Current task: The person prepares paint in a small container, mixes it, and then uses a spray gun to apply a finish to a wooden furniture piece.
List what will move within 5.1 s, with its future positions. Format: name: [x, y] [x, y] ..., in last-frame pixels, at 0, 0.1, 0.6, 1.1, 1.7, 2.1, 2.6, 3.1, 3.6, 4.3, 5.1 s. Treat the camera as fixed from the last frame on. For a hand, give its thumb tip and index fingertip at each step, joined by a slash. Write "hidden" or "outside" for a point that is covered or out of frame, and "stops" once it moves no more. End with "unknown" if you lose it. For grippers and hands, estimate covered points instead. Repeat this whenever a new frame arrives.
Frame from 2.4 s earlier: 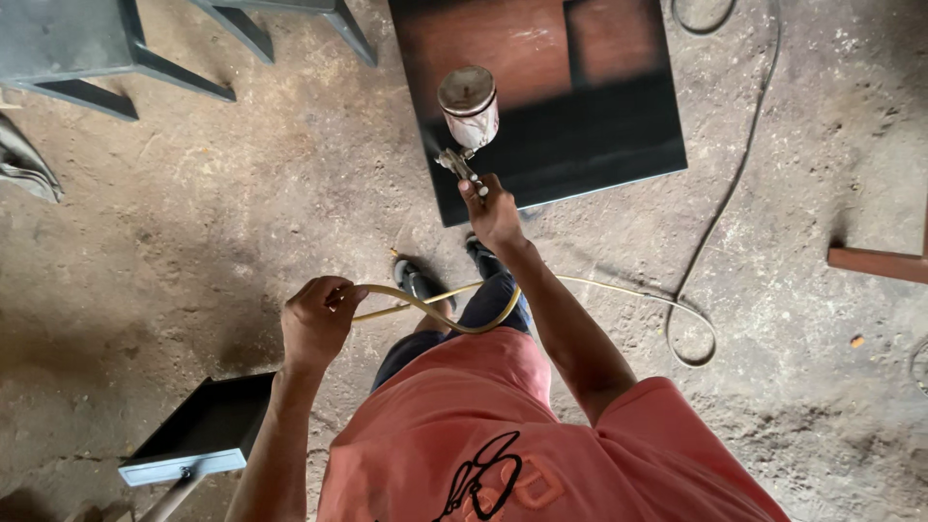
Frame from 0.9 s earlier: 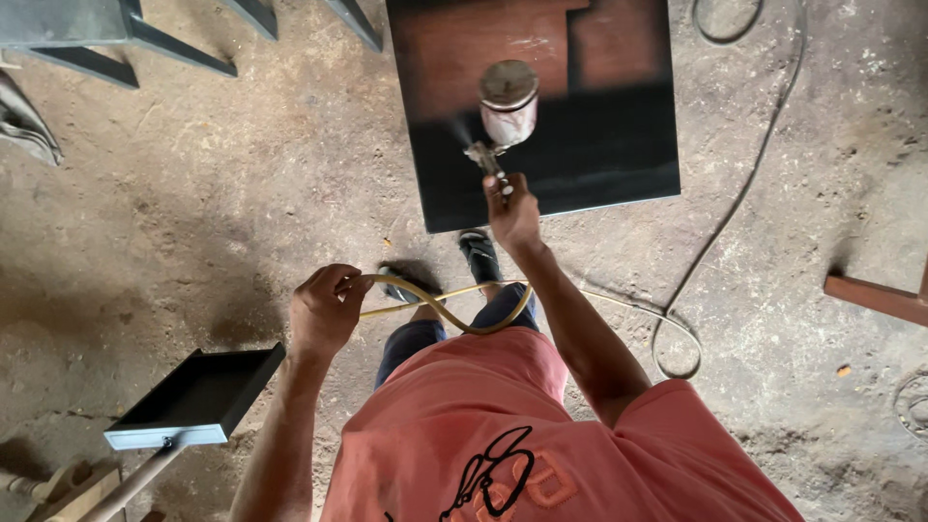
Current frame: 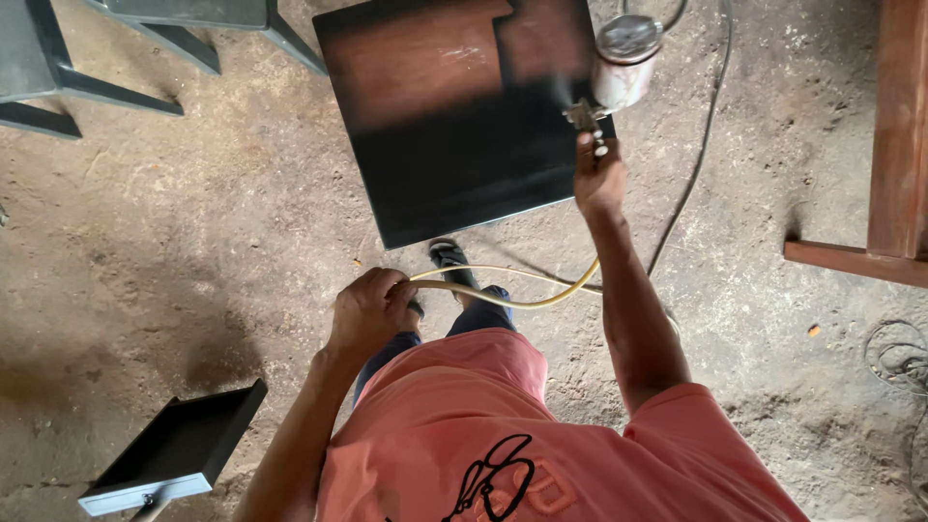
metal spray gun with paint cup: [608, 101] [636, 96] [537, 118] [397, 148] [677, 124] [760, 273] [861, 242] outside outside outside outside
yellow air hose: [505, 303] [514, 300] [462, 319] [413, 327] [510, 313] [543, 394] [669, 397] [757, 376] [776, 376] [799, 373] [725, 308]
left hand: [410, 286]/[402, 284] [415, 289]/[407, 286] [362, 297]/[356, 297] [319, 306]/[314, 307] [404, 308]/[398, 307] [434, 366]/[441, 352] [524, 236]/[489, 221] [750, 238]/[755, 192] [635, 191]/[599, 164] [663, 232]/[660, 236] [632, 327]/[628, 324]
right hand: [583, 136]/[591, 149] [603, 130]/[611, 140] [518, 151]/[526, 163] [401, 190]/[418, 190] [628, 170]/[621, 175] [723, 333]/[684, 305] [858, 308]/[806, 280] outside/[927, 248] outside/[922, 252] outside outside

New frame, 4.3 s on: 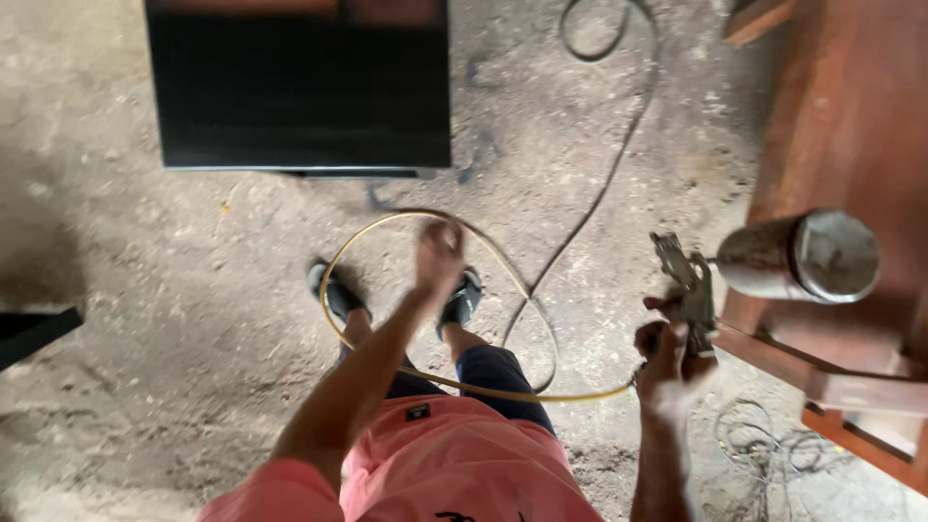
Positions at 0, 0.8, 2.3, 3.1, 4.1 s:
metal spray gun with paint cup: [729, 264] [749, 185] [311, 37] [330, 20] [356, 9]
yellow air hose: [500, 394] [513, 326] [156, 237] [140, 216] [179, 200]
left hand: [460, 226]/[458, 231] [416, 324]/[416, 321] [35, 180]/[37, 185] [20, 157]/[12, 149] [70, 153]/[68, 148]
right hand: [689, 320]/[667, 302] [687, 255]/[646, 227] [278, 72]/[310, 98] [298, 52]/[327, 82] [327, 43]/[354, 71]

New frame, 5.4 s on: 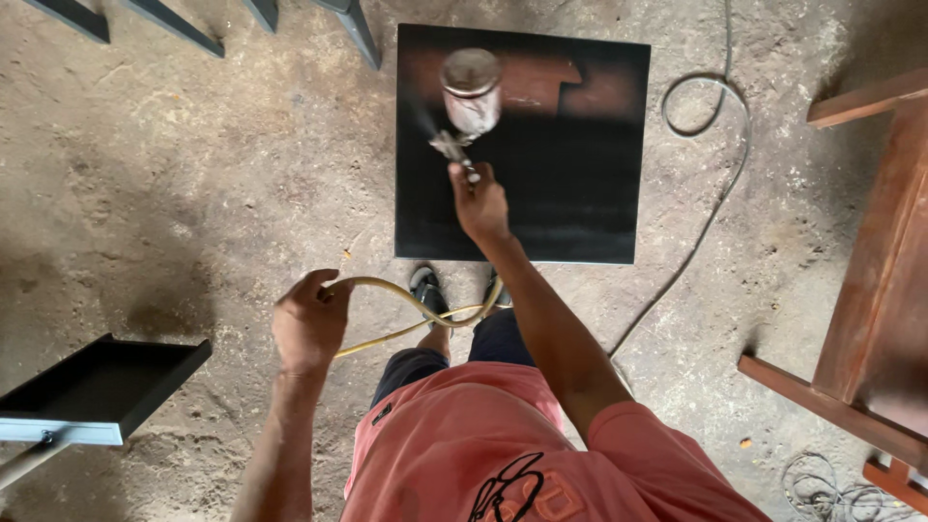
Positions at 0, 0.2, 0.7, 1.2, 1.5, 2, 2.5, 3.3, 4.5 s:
metal spray gun with paint cup: [467, 130] [548, 134] [681, 150] [548, 129] [463, 117] [580, 125] [684, 141] [452, 94] [651, 109]
yellow air hose: [432, 316] [468, 311] [539, 310] [463, 315] [422, 317] [495, 314] [526, 300] [421, 298] [543, 295]
left hand: [349, 281]/[335, 274] [389, 273]/[377, 267] [451, 280]/[442, 278] [381, 284]/[371, 277] [339, 291]/[328, 283] [411, 284]/[403, 280] [438, 281]/[431, 277] [328, 281]/[317, 274] [439, 285]/[434, 284]
right hand: [457, 166]/[470, 175] [524, 166]/[535, 179] [641, 168]/[643, 183] [528, 157]/[533, 174] [451, 153]/[463, 167] [552, 156]/[561, 171] [636, 154]/[637, 171] [442, 131]/[454, 149] [618, 131]/[618, 148]

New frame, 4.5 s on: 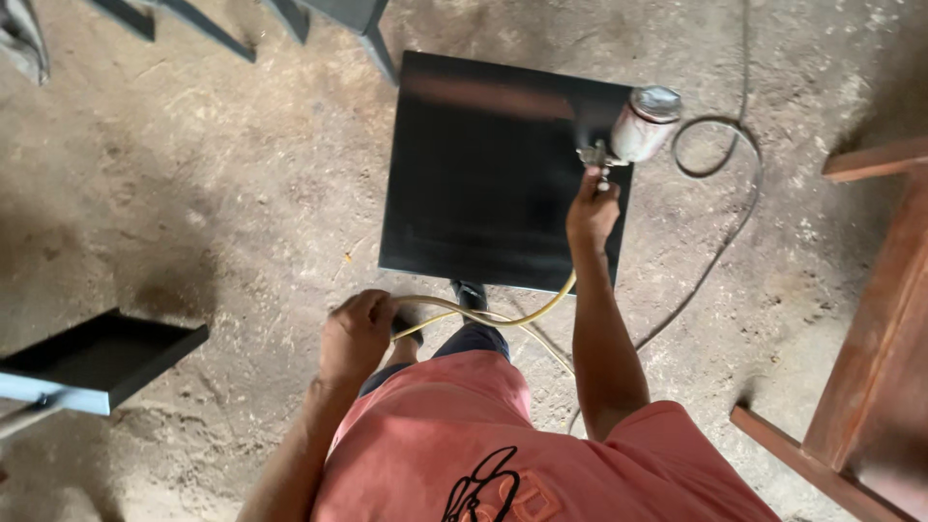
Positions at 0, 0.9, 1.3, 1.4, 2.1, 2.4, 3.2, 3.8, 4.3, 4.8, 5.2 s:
metal spray gun with paint cup: [625, 151] [558, 134] [667, 154] [685, 162] [495, 115] [457, 101] [676, 144] [518, 116] [499, 99] [644, 126] [637, 119]
yellow air hose: [489, 320] [476, 321] [532, 322] [533, 320] [428, 312] [416, 304] [531, 308] [440, 306] [437, 300] [513, 301] [498, 294]
left hand: [388, 301]/[385, 299] [382, 303]/[384, 296] [447, 299]/[438, 292] [446, 299]/[437, 294] [338, 301]/[332, 295] [323, 297]/[315, 291] [441, 287]/[433, 282] [352, 294]/[344, 288] [344, 293]/[338, 286] [421, 283]/[415, 275] [393, 281]/[390, 279]
right hand: [590, 169]/[594, 184] [532, 162]/[543, 174] [630, 174]/[634, 192] [639, 174]/[643, 194] [474, 145]/[486, 160] [441, 134]/[456, 149] [639, 159]/[644, 180] [496, 144]/[507, 158] [474, 130]/[490, 144] [611, 147]/[619, 163] [602, 134]/[607, 153]

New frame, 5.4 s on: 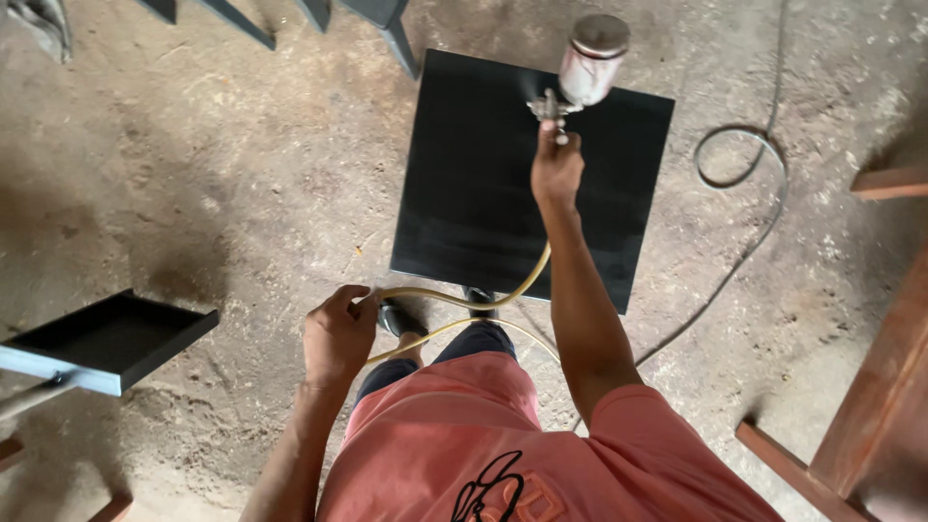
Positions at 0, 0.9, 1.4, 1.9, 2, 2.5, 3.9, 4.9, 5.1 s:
metal spray gun with paint cup: [574, 99] [540, 158] [391, 76] [365, 228] [363, 260] [343, 359] [548, 338] [654, 407] [739, 422]
yellow air hose: [467, 304] [377, 326] [223, 228] [191, 278] [189, 294] [189, 383] [400, 471] [456, 478] [515, 464]
left hand: [373, 296]/[367, 293] [266, 296]/[261, 293] [113, 237]/[123, 245] [93, 210]/[101, 213] [103, 214]/[111, 220] [157, 298]/[163, 293] [345, 408]/[340, 401] [385, 415]/[382, 407] [424, 411]/[425, 402]
right hand: [548, 122]/[556, 142] [500, 184]/[494, 194] [349, 78]/[366, 97] [323, 222]/[337, 236] [321, 255]/[334, 265] [299, 368]/[318, 366] [515, 364]/[521, 361] [611, 417]/[611, 412] [698, 447]/[669, 432]

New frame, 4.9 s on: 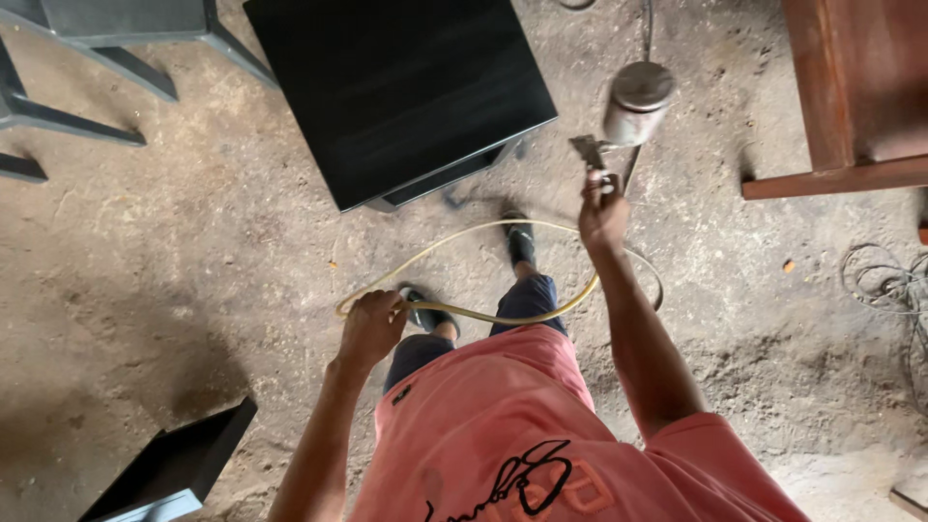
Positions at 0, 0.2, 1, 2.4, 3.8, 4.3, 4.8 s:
metal spray gun with paint cup: [618, 138] [686, 85] outside outside outside outside outside
yellow air hose: [503, 320] [547, 280] [695, 100] [782, 34] outside outside outside
left hand: [406, 309]/[400, 306] [440, 288]/[436, 281] [645, 162]/[640, 166] [750, 136]/[741, 139] outside outside outside
right hand: [589, 172]/[593, 179] [670, 131]/[646, 151] [596, 5]/[598, 16] outside outside outside outside

